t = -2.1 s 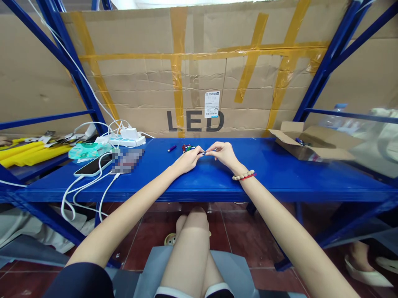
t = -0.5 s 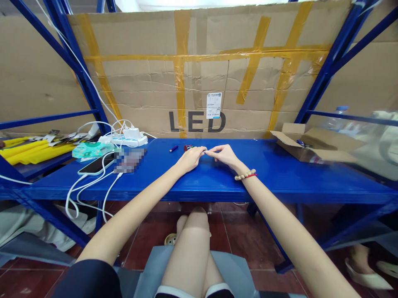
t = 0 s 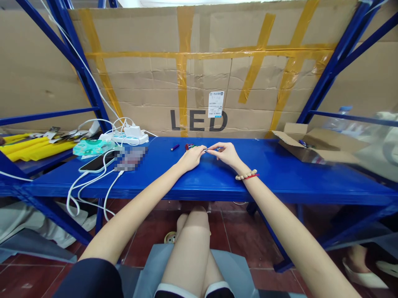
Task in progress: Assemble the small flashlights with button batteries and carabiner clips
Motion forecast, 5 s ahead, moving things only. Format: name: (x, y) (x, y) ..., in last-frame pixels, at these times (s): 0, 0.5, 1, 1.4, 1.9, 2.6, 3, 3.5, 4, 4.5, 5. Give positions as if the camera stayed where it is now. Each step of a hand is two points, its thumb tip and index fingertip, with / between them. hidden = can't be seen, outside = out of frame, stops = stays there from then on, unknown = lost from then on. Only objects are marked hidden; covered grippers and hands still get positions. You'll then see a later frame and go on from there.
right hand: (206, 151)/(208, 151) (207, 152)/(208, 151) (207, 152)/(209, 152) (208, 152)/(210, 153) (208, 155)/(210, 155) (207, 155)/(209, 155) (207, 153)/(209, 153) (208, 152)/(209, 155) (208, 154)/(212, 158) (208, 153)/(211, 154) (208, 149)/(207, 147)

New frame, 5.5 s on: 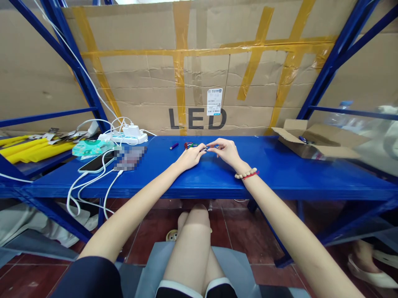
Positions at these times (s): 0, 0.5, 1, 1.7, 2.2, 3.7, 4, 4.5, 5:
right hand: (207, 148)/(207, 148) (208, 149)/(209, 151) (207, 153)/(209, 154) (214, 136)/(213, 141) (218, 150)/(219, 151) (221, 146)/(218, 144) (218, 143)/(216, 144) (219, 144)/(216, 142) (216, 145)/(214, 145)

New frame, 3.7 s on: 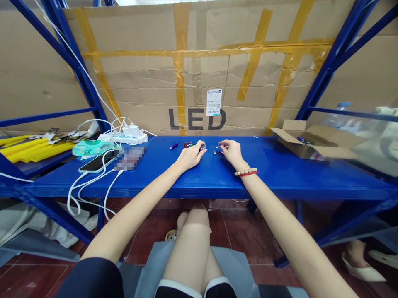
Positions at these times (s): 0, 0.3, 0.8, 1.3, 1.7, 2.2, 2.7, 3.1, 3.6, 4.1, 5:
right hand: (221, 146)/(217, 144) (218, 143)/(216, 144) (219, 145)/(216, 142) (215, 145)/(214, 145) (209, 148)/(207, 147) (209, 151)/(209, 149) (208, 151)/(208, 149) (209, 148)/(208, 147) stops

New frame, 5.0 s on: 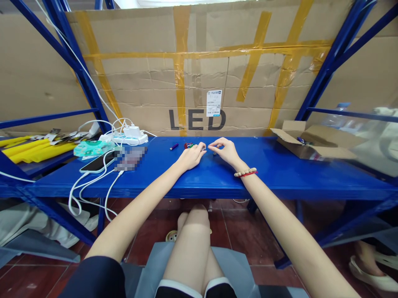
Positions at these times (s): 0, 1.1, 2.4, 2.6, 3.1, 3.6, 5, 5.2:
left hand: (205, 151)/(205, 149) (207, 153)/(205, 151) (206, 155)/(208, 153) (205, 154)/(208, 151) (204, 153)/(205, 151) (204, 153)/(205, 151) (206, 157)/(205, 160) (206, 157)/(206, 159)
right hand: (209, 146)/(209, 146) (205, 148)/(206, 150) (207, 155)/(209, 158) (207, 154)/(208, 157) (206, 153)/(206, 150) (206, 152)/(206, 150) (206, 155)/(209, 155) (206, 156)/(209, 156)

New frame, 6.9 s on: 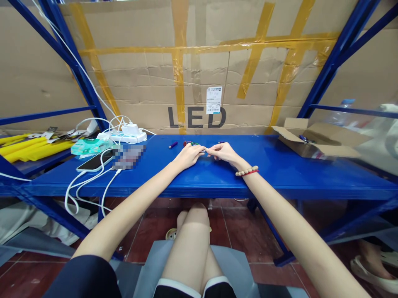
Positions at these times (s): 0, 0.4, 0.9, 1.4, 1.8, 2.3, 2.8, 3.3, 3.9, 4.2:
right hand: (204, 151)/(208, 156) (205, 152)/(207, 153) (206, 152)/(208, 153) (204, 154)/(208, 159) (204, 152)/(207, 159) (203, 148)/(206, 157) (204, 149)/(206, 147) (203, 150)/(205, 146) (205, 152)/(208, 152) (205, 153)/(208, 154)

